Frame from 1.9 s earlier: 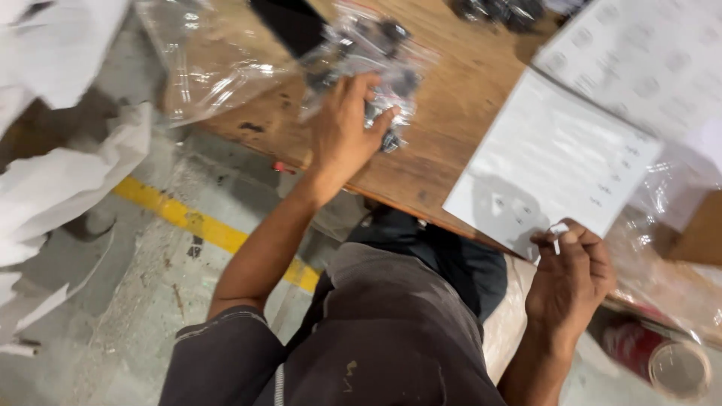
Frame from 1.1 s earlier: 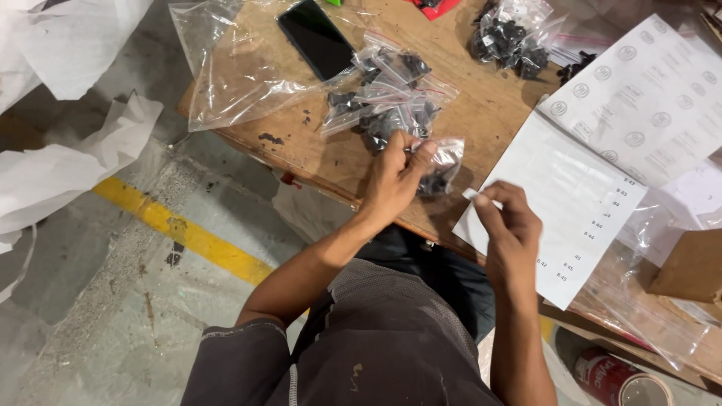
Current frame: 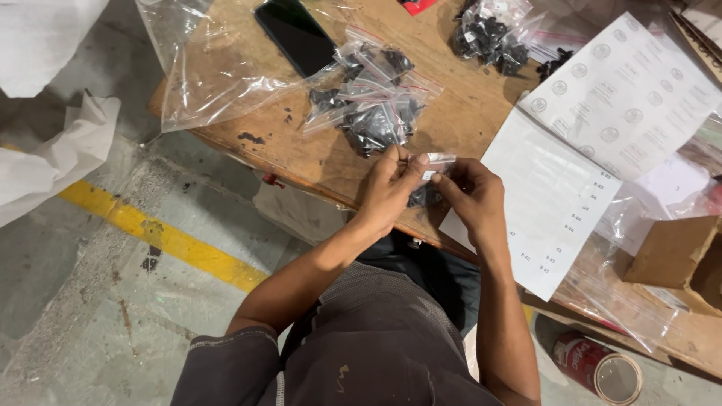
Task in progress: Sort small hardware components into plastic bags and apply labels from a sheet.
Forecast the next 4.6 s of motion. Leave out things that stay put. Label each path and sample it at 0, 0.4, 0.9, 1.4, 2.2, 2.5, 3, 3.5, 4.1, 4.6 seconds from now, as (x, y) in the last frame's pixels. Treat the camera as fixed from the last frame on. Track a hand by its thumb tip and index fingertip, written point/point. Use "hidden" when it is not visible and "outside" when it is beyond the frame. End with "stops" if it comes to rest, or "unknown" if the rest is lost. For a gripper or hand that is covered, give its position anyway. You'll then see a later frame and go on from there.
white folded label sheet: (573, 144) (573, 144) (573, 144) (536, 151) (455, 200) (446, 197) (446, 194) (445, 194) (560, 127) (560, 140)
small zip bag of black parts: (429, 180) (433, 162) stops
small white number sticker: (430, 175) (436, 153) stops
left hand: (423, 159)/(421, 166) (402, 161)/(404, 151) (432, 211)/(435, 204) (434, 223)/(436, 216) (406, 229)/(402, 212) (400, 228)/(395, 213) (378, 230)/(375, 217) (426, 229)/(421, 213) (438, 223)/(444, 217) (438, 228)/(444, 224)
right hand: (436, 177)/(443, 163) (449, 156)/(456, 154) (581, 179)/(643, 177) (479, 172)/(480, 163) (414, 271)/(427, 252) (411, 274)/(424, 253) (411, 272)/(424, 248) (416, 271)/(425, 248) (582, 161)/(613, 153) (685, 174)/(673, 159)

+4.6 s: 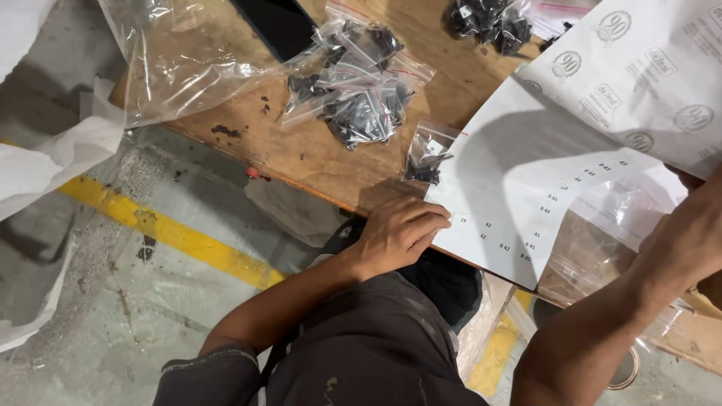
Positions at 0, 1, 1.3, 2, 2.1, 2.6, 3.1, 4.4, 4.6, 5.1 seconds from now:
white folded label sheet: (575, 141) (449, 151) (457, 154) (432, 188) (431, 188) (436, 181) (520, 138) (524, 134) (519, 141) (528, 122)
left hand: (437, 227)/(444, 223) (436, 222)/(446, 213) (408, 205)/(403, 182) (419, 179)/(422, 151) (416, 176)/(417, 151) (422, 183)/(420, 160) (426, 179)/(425, 162) (434, 233)/(428, 202) (439, 261)/(445, 229) (465, 307)/(470, 294)
right hand: (718, 175)/(705, 156) (485, 188)/(502, 164) (508, 194)/(523, 172) (416, 240)/(426, 220) (419, 241)/(427, 220) (433, 240)/(439, 213) (629, 80)/(650, 64) (541, 219)/(552, 199) (488, 296)/(528, 250) (543, 262)/(549, 252)

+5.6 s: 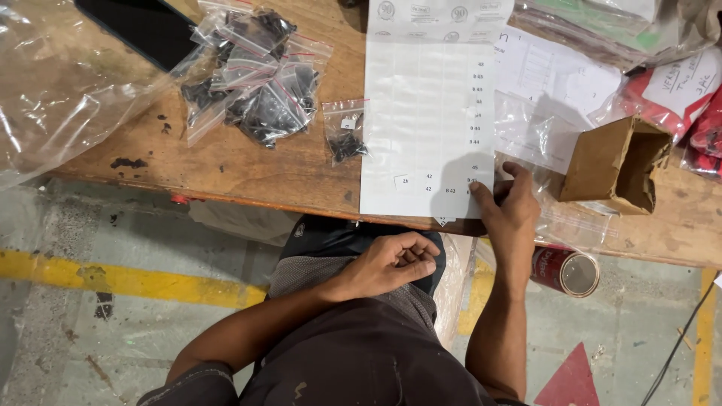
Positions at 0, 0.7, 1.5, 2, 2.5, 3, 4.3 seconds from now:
white folded label sheet: (431, 85) (444, 89) (440, 82) (442, 87) (454, 90) stops
small white number sticker: hidden hidden (455, 200) (475, 185) (472, 198) (541, 199) (503, 202)
left hand: (432, 269)/(435, 255) (432, 201)/(435, 200) (452, 205)/(461, 206) (471, 237)/(481, 234) (464, 210)/(459, 199) (458, 203)/(463, 194) (349, 136)/(332, 85)
right hand: (474, 184)/(508, 168) (490, 201)/(511, 180) (459, 212)/(464, 200) (493, 184)/(492, 178) (485, 197)/(479, 193) (555, 205)/(553, 195) (518, 207)/(514, 197)

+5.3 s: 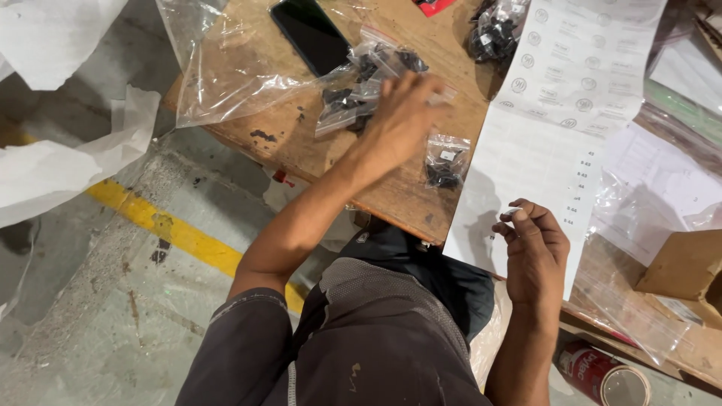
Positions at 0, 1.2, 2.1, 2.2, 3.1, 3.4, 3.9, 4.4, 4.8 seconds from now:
small zip bag of black parts: (447, 161) (282, 28) (276, 64) stops
small zip bag of black parts: hidden hidden (366, 92) (356, 86) (409, 180) (412, 180) (411, 177) (261, 21) (246, 42)
small white number sticker: (512, 211) (544, 218) (524, 227) (527, 226) (410, 179) (411, 177) hidden hidden hidden
left hand: (426, 129)/(453, 117) (278, 61)/(284, 28) (341, 101)/(341, 100) (333, 95)/(335, 94) (416, 150)/(420, 134) (417, 150)/(421, 133) (415, 145)/(419, 129) outside (261, 35)/(230, 22)
right hand: (522, 213)/(518, 209) (554, 227)/(552, 231) (536, 231)/(532, 227) (539, 230)/(534, 225) (415, 182)/(414, 180) (415, 178)/(458, 161) (427, 168)/(437, 148) (480, 167)/(493, 150) (478, 171)/(486, 157)

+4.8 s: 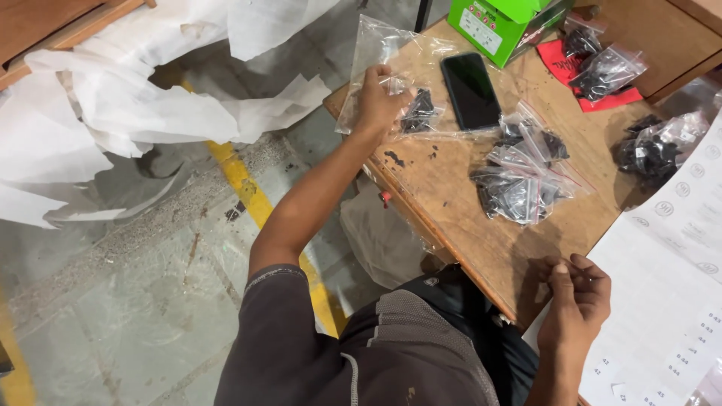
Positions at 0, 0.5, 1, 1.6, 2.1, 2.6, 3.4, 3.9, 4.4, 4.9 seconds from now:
white folded label sheet: (666, 276) (666, 276) (649, 268) (616, 286) (600, 283) (600, 282) (610, 282) (631, 280) stops
small zip bag of black parts: hidden hidden hidden hidden hidden hidden hidden (524, 187) (521, 188) (544, 208)
small white number sticker: hidden hidden (691, 299) (691, 299) (656, 321) (621, 341) (636, 346) (621, 344) (629, 345) (584, 286)
left hand: (410, 89)/(390, 72) (403, 127)/(398, 97) (532, 335)/(551, 335) (484, 359)/(483, 356) (464, 376)/(469, 374) (466, 375)/(472, 370) (478, 378)/(484, 370) (510, 187)/(517, 147) (502, 174)/(499, 166) (532, 196)/(530, 193)
right hand: (561, 269)/(573, 260) (668, 377)/(677, 375) (623, 391)/(669, 394) (639, 353)/(687, 352) (622, 338)/(666, 321) (619, 340)/(638, 325) (629, 349)/(640, 346) (622, 350)/(636, 343) (630, 352)/(645, 345) (589, 300)/(594, 288)

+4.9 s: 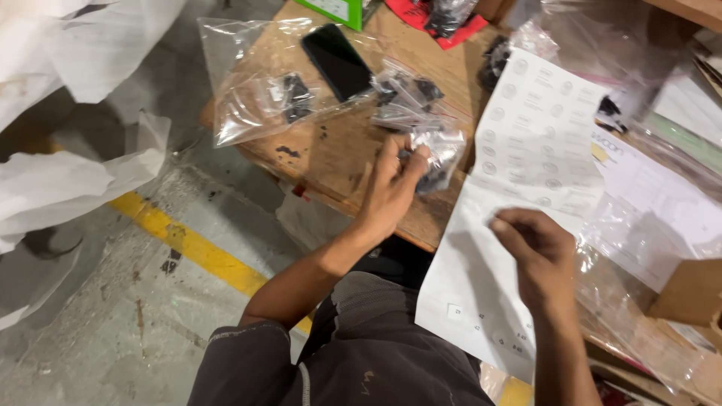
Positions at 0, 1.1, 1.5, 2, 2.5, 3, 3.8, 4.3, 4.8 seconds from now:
white folded label sheet: (519, 203) (519, 203) (519, 203) (519, 203) (519, 203) (526, 183) (529, 194) (524, 196) (527, 183)
small zip bag of black parts: (435, 158) (466, 197) (461, 196) (281, 55) (314, 79) stops
small white number sticker: (494, 217) (475, 176) hidden hidden hidden hidden hidden hidden hidden
small white number sticker: hidden hidden hidden hidden hidden (554, 232) (551, 239) (550, 243) (584, 231)
left hand: (421, 150)/(421, 148) (451, 179)/(458, 177) (449, 182)/(453, 174) (275, 45)/(266, 44) (396, 148)/(398, 136) (486, 190)/(479, 145) (489, 160)/(475, 143) (486, 159)/(471, 143) (483, 179)/(473, 148)
right hand: (501, 228)/(502, 216) (478, 178)/(491, 160) (479, 177)/(492, 159) (494, 185)/(507, 167) (539, 209)/(542, 198) (569, 238)/(597, 219) (553, 244)/(574, 221) (551, 247)/(557, 238) (586, 235)/(601, 228)

